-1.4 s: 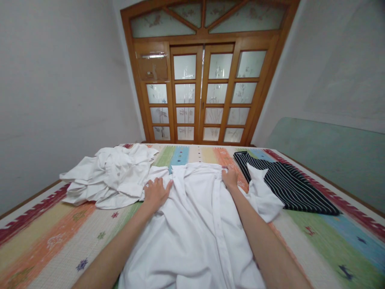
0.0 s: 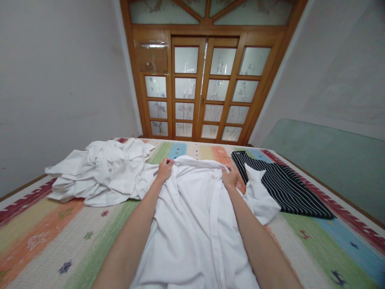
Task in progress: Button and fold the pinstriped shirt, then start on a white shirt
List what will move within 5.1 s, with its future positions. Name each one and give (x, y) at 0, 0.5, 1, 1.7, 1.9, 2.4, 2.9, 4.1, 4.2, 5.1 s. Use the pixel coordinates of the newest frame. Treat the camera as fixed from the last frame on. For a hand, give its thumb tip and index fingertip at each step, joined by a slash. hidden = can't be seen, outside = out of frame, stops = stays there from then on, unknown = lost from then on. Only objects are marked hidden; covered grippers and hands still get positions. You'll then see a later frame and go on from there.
white long-sleeved button-up shirt: (194, 215) (194, 217) (193, 215) (196, 216) (197, 216) (195, 220) (199, 225) stops
left hand: (172, 162)/(172, 162) (170, 163)/(172, 161) (172, 155)/(169, 159) (191, 175)/(191, 171) (192, 174)/(190, 167) (192, 174)/(190, 168) (196, 174)/(188, 171) (199, 180)/(188, 169) stops
right hand: (224, 168)/(224, 167) (225, 167)/(226, 170) (226, 166)/(226, 171) (204, 173)/(202, 170) (199, 174)/(200, 170) (199, 174)/(201, 168) (241, 185)/(237, 186) (279, 179)/(278, 180) (266, 179)/(266, 181) (259, 181)/(262, 187)

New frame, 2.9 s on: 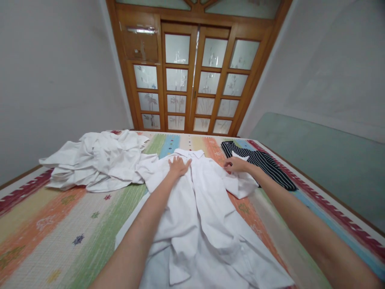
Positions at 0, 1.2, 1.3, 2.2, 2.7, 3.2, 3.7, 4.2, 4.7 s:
left hand: (189, 162)/(181, 160) (192, 167)/(182, 158) (192, 167)/(182, 158) (192, 166)/(183, 158) (195, 170)/(199, 166) (196, 175)/(199, 170) (193, 169)/(197, 168) stops
right hand: (228, 169)/(224, 171) (258, 162)/(257, 163) (248, 163)/(248, 165) (243, 165)/(245, 170) (226, 163)/(226, 164) (220, 160)/(220, 161) (217, 159)/(217, 158) (209, 156)/(208, 157) (208, 153)/(210, 152)

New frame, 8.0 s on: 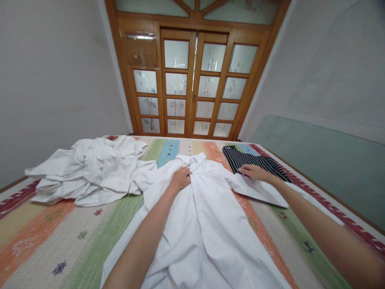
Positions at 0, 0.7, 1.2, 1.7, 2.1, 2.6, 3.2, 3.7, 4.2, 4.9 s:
left hand: (188, 178)/(193, 174) (189, 177)/(195, 174) (189, 175)/(193, 173) (185, 173)/(190, 169) (153, 167)/(157, 165) (139, 157)/(140, 155) (103, 143)/(105, 135) (158, 166)/(155, 168) (150, 157)/(152, 157) (185, 167)/(185, 164)
right hand: (238, 170)/(242, 175) (238, 161)/(240, 163) (237, 163)/(239, 163) (201, 167)/(197, 166) (197, 171)/(197, 165) (197, 171)/(199, 165) (197, 170)/(200, 165) (197, 170)/(200, 164) (195, 170)/(201, 164) (196, 169)/(197, 162)

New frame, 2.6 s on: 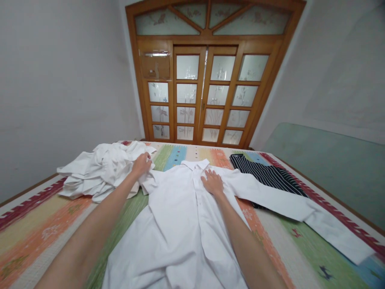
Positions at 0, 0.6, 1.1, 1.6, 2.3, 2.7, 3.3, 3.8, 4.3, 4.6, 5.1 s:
left hand: (148, 161)/(150, 159) (119, 147)/(121, 141) (165, 171)/(162, 172) (159, 162)/(160, 162) (191, 173)/(192, 170) (193, 172)/(192, 169) (193, 173)/(195, 167) (192, 168)/(193, 166) stops
right hand: (203, 177)/(205, 172) (203, 177)/(206, 171) (203, 177)/(206, 171) (200, 177)/(207, 171) (201, 176)/(203, 169) (199, 176)/(199, 171) (199, 168)/(198, 167) (196, 168)/(198, 167) (199, 169)/(196, 168) (196, 165)/(197, 166) (199, 164)/(197, 164)

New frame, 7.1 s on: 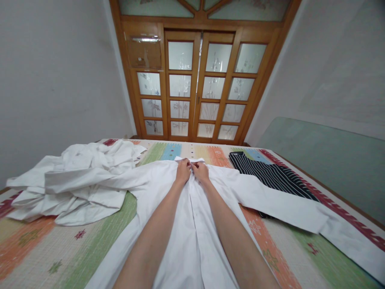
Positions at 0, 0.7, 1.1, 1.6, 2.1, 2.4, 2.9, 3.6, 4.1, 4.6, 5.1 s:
left hand: (189, 167)/(191, 167) (188, 167)/(191, 166) (187, 168)/(191, 166) (188, 167)/(192, 166) (191, 164)/(191, 165) (190, 164)/(191, 166) (189, 164)/(189, 165) (188, 165)/(186, 161) (188, 166)/(187, 160) (187, 166)/(184, 155) (187, 166)/(184, 157)

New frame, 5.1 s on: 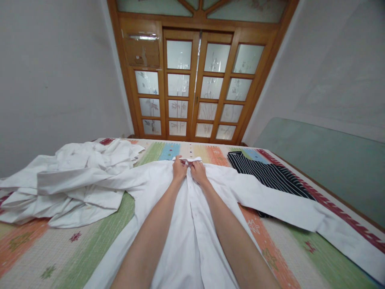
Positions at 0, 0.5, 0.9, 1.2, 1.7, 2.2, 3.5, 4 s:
left hand: (186, 165)/(183, 157) (183, 165)/(185, 163) (183, 165)/(185, 165) (182, 164)/(184, 163) (181, 166)/(178, 161) (180, 166)/(174, 160) (177, 174)/(170, 166) (176, 175)/(165, 167)
right hand: (192, 166)/(190, 166) (198, 166)/(198, 162) (192, 167)/(188, 165) (190, 169)/(186, 166) (195, 166)/(196, 158) (195, 165)/(195, 165) (191, 179)/(201, 170) (193, 176)/(204, 167)

